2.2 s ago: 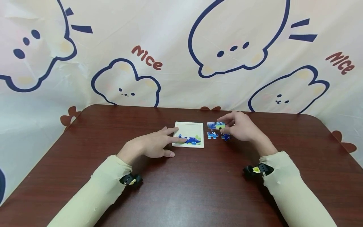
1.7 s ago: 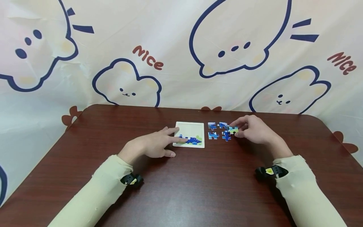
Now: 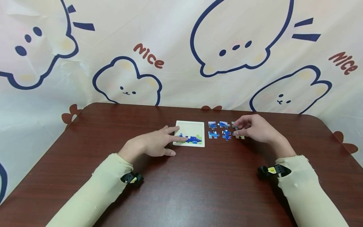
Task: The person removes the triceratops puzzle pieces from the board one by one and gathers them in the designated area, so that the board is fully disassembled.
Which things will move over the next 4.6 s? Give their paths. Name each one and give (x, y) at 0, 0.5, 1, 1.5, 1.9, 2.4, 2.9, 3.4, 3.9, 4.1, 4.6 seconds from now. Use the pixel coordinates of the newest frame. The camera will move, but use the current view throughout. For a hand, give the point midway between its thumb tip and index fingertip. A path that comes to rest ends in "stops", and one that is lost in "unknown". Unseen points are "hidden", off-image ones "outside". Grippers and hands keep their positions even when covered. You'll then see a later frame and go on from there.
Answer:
right hand: (230, 129) (217, 128) (194, 131) (178, 137) stops

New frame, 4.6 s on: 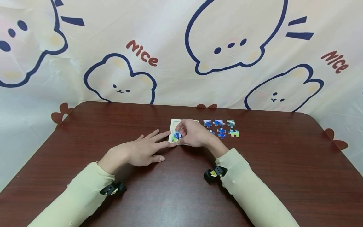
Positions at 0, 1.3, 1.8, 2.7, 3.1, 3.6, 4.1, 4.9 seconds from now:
green corner puzzle piece with blue tail: (177, 136) (177, 134) (191, 132) (209, 144) (210, 146) (210, 146) (210, 146) (210, 149)
right hand: (173, 137) (175, 134) (188, 133) (205, 144) (206, 146) (206, 146) (205, 145) (185, 135)

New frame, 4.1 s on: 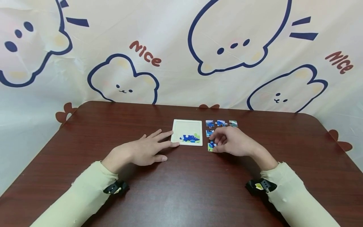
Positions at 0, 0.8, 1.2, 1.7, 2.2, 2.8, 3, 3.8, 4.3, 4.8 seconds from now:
right hand: (208, 145) (187, 136) (180, 137) (180, 139) stops

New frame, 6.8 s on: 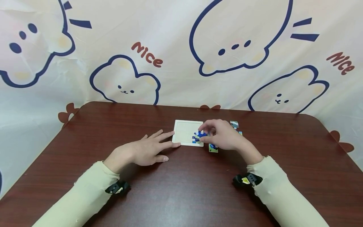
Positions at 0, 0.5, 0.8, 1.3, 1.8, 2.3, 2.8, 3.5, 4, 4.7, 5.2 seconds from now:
mostly blue puzzle edge piece: (201, 134) (214, 134) (223, 136) (227, 145) (227, 146) stops
right hand: (195, 136) (209, 135) (217, 137) (221, 145) (221, 145) (213, 140) (197, 136) (191, 140) (191, 139) (191, 140) (193, 137)

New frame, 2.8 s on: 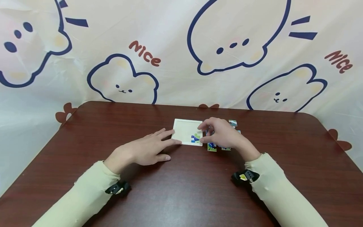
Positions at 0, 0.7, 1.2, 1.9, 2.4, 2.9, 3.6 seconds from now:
blue and lime corner puzzle piece: (195, 138) (195, 138) (195, 138) (194, 137) (197, 135) (211, 133) hidden
left hand: (172, 151) (181, 151) (181, 151) unknown
right hand: (196, 135) (190, 139) (190, 138) (190, 139) (192, 136) (206, 133) unknown

